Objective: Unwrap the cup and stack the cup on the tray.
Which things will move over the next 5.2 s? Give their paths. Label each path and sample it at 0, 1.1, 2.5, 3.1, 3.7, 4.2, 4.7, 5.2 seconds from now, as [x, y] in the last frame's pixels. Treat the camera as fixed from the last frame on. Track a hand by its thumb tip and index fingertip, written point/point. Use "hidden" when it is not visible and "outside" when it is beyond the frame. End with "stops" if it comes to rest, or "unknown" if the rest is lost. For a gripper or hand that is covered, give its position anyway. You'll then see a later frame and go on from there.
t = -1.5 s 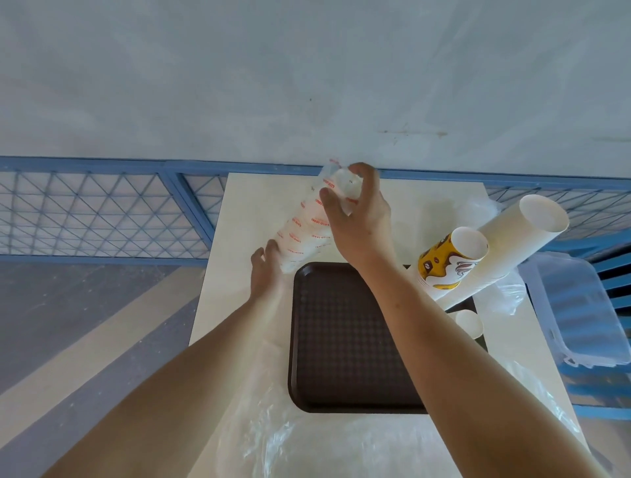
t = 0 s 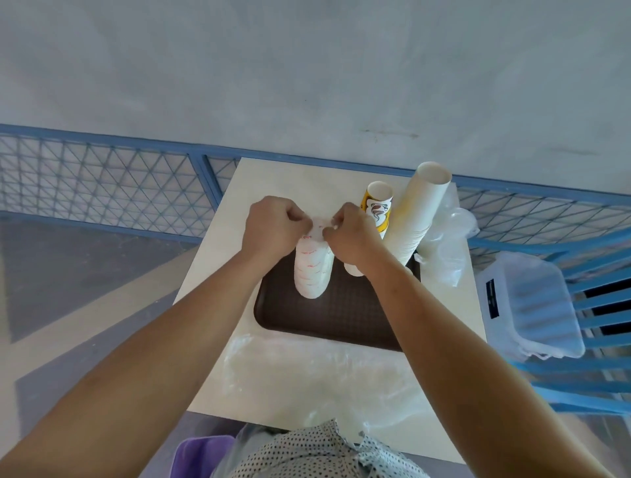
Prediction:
clear plastic sleeve with red print: [314, 258] [325, 259] [321, 261] [324, 248] [326, 244] [331, 232] [346, 191] [364, 116]
stack of white paper cups: [314, 266] [323, 267] [318, 273] [323, 270] [330, 271] stops
left hand: [308, 220]/[306, 220] [308, 204]/[313, 218] [336, 238]/[326, 227] [330, 212]/[330, 210] [339, 227]/[337, 214] [340, 208]/[336, 207] [335, 213]/[337, 208] [337, 187]/[336, 178]
right hand: [330, 228]/[335, 222] [335, 220]/[337, 228] [334, 212]/[337, 216] [329, 227]/[341, 200] [350, 213]/[353, 223] [330, 236]/[343, 219] [339, 210]/[346, 203] [347, 196]/[345, 195]

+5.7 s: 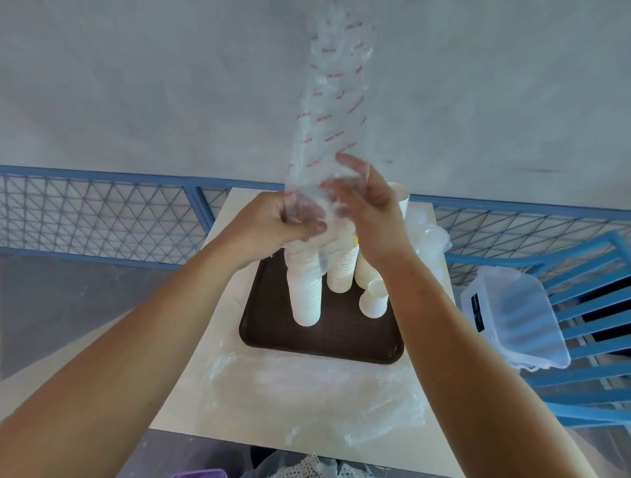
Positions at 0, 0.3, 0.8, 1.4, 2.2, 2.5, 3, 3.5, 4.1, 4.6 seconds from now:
clear plastic sleeve with red print: [328, 143] [340, 148] [378, 269] [326, 368] [311, 377] [310, 384] [288, 385] [290, 388] [297, 388] [297, 388]
left hand: [324, 226]/[320, 214] [329, 145]/[325, 142] [376, 258]/[378, 256] [283, 355]/[293, 345] [277, 354]/[285, 362] [288, 362]/[290, 358] [343, 408]/[340, 372] [261, 386]/[250, 358] [278, 354]/[259, 327] [312, 322]/[295, 287]
right hand: [339, 186]/[338, 164] [358, 165]/[361, 116] [478, 192]/[476, 183] [418, 374]/[416, 377] [371, 391]/[362, 368] [366, 409]/[358, 380] [362, 408]/[355, 376] [361, 407]/[355, 376] [340, 344]/[344, 315] [288, 264]/[311, 245]

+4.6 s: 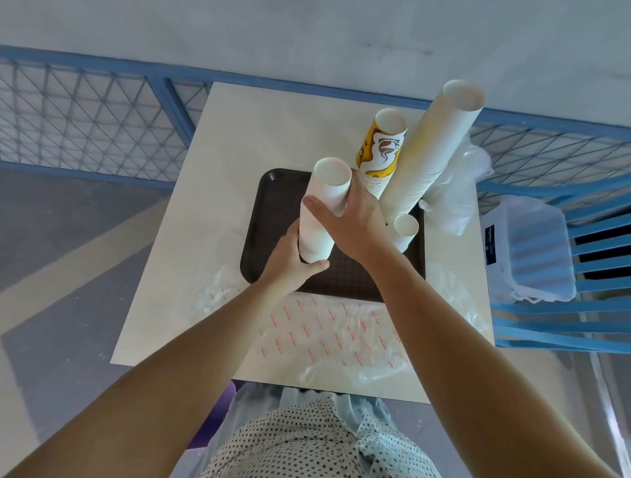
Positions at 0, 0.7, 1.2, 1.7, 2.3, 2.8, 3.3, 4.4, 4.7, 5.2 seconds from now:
stack of white paper cups: [321, 212] [335, 216] [346, 200] [342, 179] [341, 202] [345, 206] [340, 217] [383, 204] [380, 202] [373, 224]
short stack of white paper cups: hidden hidden hidden hidden [395, 121] [483, 145] [428, 214] hidden hidden hidden
left hand: [330, 264]/[307, 221] [339, 263]/[314, 231] [351, 261]/[338, 222] [339, 247]/[323, 206] [335, 249]/[322, 213] [345, 256]/[331, 218] [361, 264]/[338, 224] [391, 260]/[370, 220] [383, 260]/[362, 218] [382, 262]/[365, 222]
right hand: [307, 198]/[336, 172] [330, 200]/[359, 175] [332, 173]/[364, 154] [331, 130]/[370, 138] [380, 114]/[409, 153] [489, 125]/[469, 143] [411, 212]/[435, 207] [386, 187]/[404, 164] [382, 186]/[411, 169] [419, 163]/[449, 169]

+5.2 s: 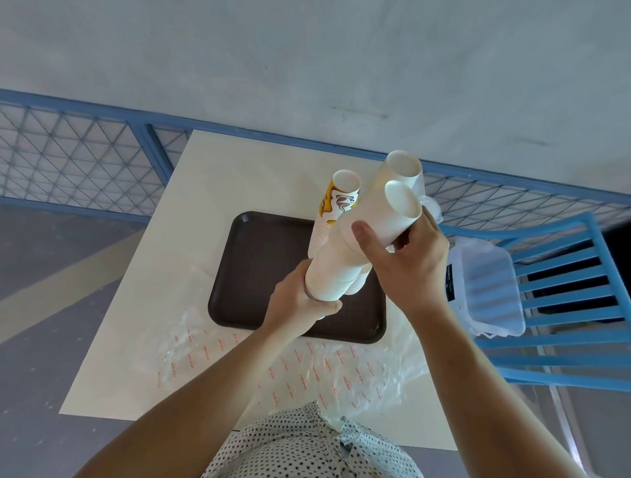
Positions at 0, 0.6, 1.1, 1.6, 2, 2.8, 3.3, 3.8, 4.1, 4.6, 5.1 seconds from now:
stack of white paper cups: [332, 268] [328, 267] [318, 261] [323, 261] [336, 263] [334, 259] [335, 258] [322, 272] [321, 272] [325, 266] [325, 264]
short stack of white paper cups: [381, 218] [427, 226] [372, 255] [359, 263] hidden hidden hidden hidden hidden hidden hidden
short stack of white paper cups: hidden hidden hidden hidden hidden hidden hidden [359, 234] [370, 229] [394, 233] [386, 243]
left hand: [339, 304]/[325, 267] [336, 308]/[318, 267] [328, 300]/[305, 263] [331, 302]/[313, 264] [345, 304]/[327, 263] [345, 299]/[323, 261] [341, 297]/[321, 261] [335, 298]/[320, 263] [332, 298]/[316, 260] stops
right hand: [360, 224]/[388, 227] [438, 215]/[422, 228] [353, 261]/[378, 254] [354, 281]/[378, 257] [367, 252]/[382, 219] [323, 248]/[354, 232] [327, 246]/[356, 230] [337, 237]/[364, 224] [357, 224]/[374, 223] [397, 218]/[389, 224] [369, 242]/[393, 238]

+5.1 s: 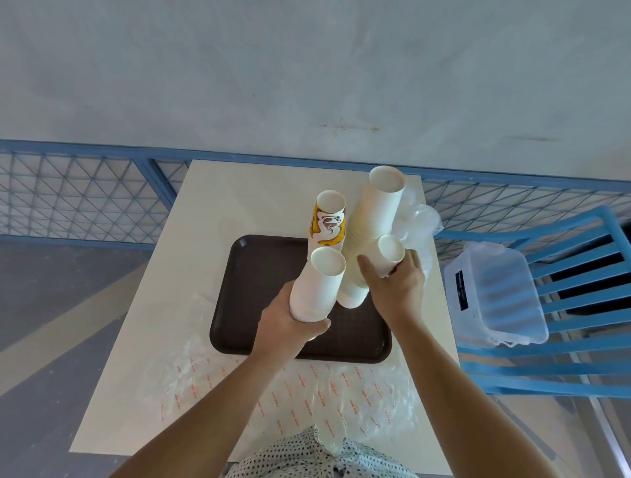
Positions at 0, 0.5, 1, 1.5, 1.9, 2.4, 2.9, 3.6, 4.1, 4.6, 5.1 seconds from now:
stack of white paper cups: [317, 286] [315, 283] [331, 281] [324, 282] [321, 295] [320, 289] [314, 286] [325, 282] [324, 284] [322, 293] [320, 282]
short stack of white paper cups: [379, 259] [358, 277] hidden hidden hidden hidden hidden hidden hidden hidden hidden
short stack of white paper cups: hidden hidden hidden hidden [349, 252] [401, 234] [363, 261] hidden hidden hidden hidden
short stack of white paper cups: hidden hidden hidden hidden hidden hidden hidden hidden hidden [362, 240] [378, 244]
left hand: [330, 321]/[307, 282] [328, 319]/[304, 280] [348, 316]/[326, 280] [339, 319]/[319, 287] [339, 318]/[321, 286] [335, 321]/[315, 288] [331, 315]/[308, 281] [344, 313]/[323, 282] [341, 317]/[321, 285] [338, 318]/[321, 285] [337, 312]/[314, 278]
right hand: [361, 260]/[386, 254] [345, 299]/[381, 265] [322, 279]/[343, 253] [314, 275]/[336, 255] [328, 257]/[353, 237] [383, 233]/[406, 224] [345, 271]/[373, 262] [316, 291]/[340, 259] [312, 279]/[340, 261] [346, 238]/[370, 236] [358, 251]/[388, 242]

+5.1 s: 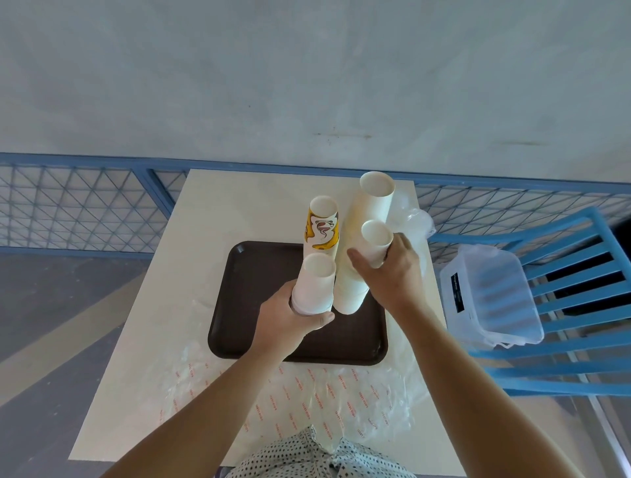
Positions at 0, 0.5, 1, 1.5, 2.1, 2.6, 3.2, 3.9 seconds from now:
stack of white paper cups: [314, 285] [314, 283] [322, 275] [320, 278] [309, 282] [312, 274] [365, 231] [354, 255]
short stack of white paper cups: [370, 246] [357, 264] hidden hidden hidden hidden hidden hidden
short stack of white paper cups: hidden hidden hidden hidden [381, 223] [359, 254] hidden hidden
left hand: [331, 314]/[309, 281] [331, 310]/[309, 278] [342, 307]/[321, 267] [339, 309]/[312, 261] [326, 306]/[305, 277] [331, 293]/[309, 261] [386, 257]/[366, 227] [385, 279]/[355, 243]
right hand: [351, 254]/[380, 244] [359, 266]/[384, 249] [310, 275]/[337, 256] [308, 267]/[336, 247] [363, 227]/[394, 211] [340, 269]/[370, 252] [373, 296]/[389, 271] [405, 313]/[407, 303]

